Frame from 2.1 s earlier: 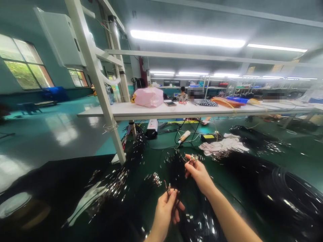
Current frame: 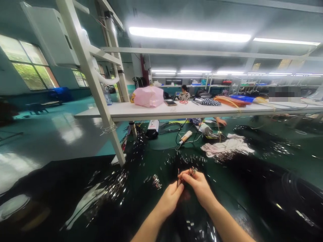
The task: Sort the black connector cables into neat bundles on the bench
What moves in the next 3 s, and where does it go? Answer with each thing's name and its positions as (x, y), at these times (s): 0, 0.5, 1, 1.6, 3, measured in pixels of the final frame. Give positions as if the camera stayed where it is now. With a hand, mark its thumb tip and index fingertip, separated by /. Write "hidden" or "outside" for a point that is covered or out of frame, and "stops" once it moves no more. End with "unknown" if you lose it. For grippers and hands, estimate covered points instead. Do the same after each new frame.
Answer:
bundle of black connector cables: (182, 194) (183, 195) (181, 205) (175, 201) (149, 195)
left hand: (185, 183)/(189, 190) (186, 183)/(191, 192) (187, 185)/(190, 197) (178, 179)/(182, 185) (149, 163)/(150, 169)
right hand: (184, 173)/(182, 176) (182, 180)/(177, 180) (173, 177)/(167, 171) (172, 168)/(167, 165) (186, 204)/(186, 201)

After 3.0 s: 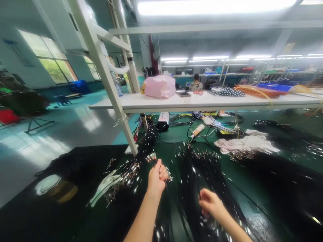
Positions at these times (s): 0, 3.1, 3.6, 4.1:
bundle of black connector cables: (163, 192) outside hidden (198, 226)
right hand: (200, 203)/(200, 200) outside unknown

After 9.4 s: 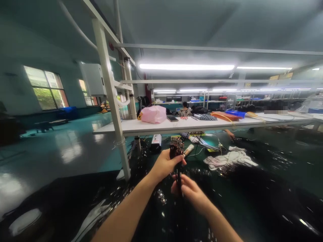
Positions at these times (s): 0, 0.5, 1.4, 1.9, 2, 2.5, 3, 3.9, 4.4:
bundle of black connector cables: (178, 172) (180, 168) (182, 165) (185, 163) (186, 162) (190, 162) (190, 166) (154, 169) (136, 234)
left hand: (185, 155)/(185, 160) (182, 152)/(183, 156) (184, 153)/(184, 157) (191, 155)/(188, 159) (191, 154)/(188, 157) (195, 154)/(189, 155) (191, 153)/(189, 158) (145, 139)/(139, 137) (156, 195)/(156, 191)
right hand: (180, 185)/(174, 180) (188, 172)/(185, 172) (182, 173)/(184, 173) (188, 173)/(185, 174) (191, 169)/(187, 168) (194, 170)/(191, 168) (194, 181)/(196, 186) (155, 196)/(152, 195) outside/(139, 232)

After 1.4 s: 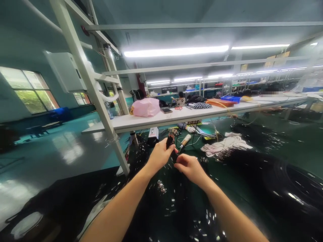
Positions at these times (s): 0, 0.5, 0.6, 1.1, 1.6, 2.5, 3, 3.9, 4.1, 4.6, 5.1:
bundle of black connector cables: (175, 156) (177, 154) (178, 152) (182, 152) (182, 157) (148, 163) (139, 223) (136, 216) stops
bundle of black connector cables: hidden hidden hidden hidden hidden hidden hidden hidden hidden (194, 213) (193, 202)
left hand: (175, 144)/(176, 148) (182, 146)/(180, 150) (182, 145)/(180, 148) (185, 145)/(181, 146) (182, 143)/(181, 149) (135, 134)/(128, 132) (155, 186)/(154, 182) (177, 203)/(178, 204) (187, 206)/(187, 196) (192, 183)/(195, 192) (193, 177)/(196, 179)
right hand: (176, 164)/(178, 164) (181, 164)/(178, 165) (184, 160)/(180, 158) (187, 160)/(184, 158) (186, 172)/(188, 176) (149, 190)/(147, 188) (147, 235)/(140, 221) (196, 210)/(198, 211) (204, 207)/(204, 209) outside outside

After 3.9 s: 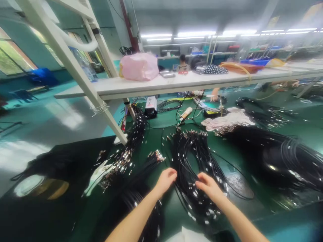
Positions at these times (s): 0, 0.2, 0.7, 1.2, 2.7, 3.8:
left hand: (176, 173)/(177, 173) (186, 176)/(187, 167) (192, 156)/(194, 163) (195, 152)/(197, 154) (198, 180)/(200, 187) (190, 160)/(194, 165)
right hand: (196, 181)/(196, 181) (206, 182)/(204, 182) (221, 219)/(213, 214) (221, 220)/(211, 208) (191, 155)/(187, 151) (192, 154)/(187, 150)

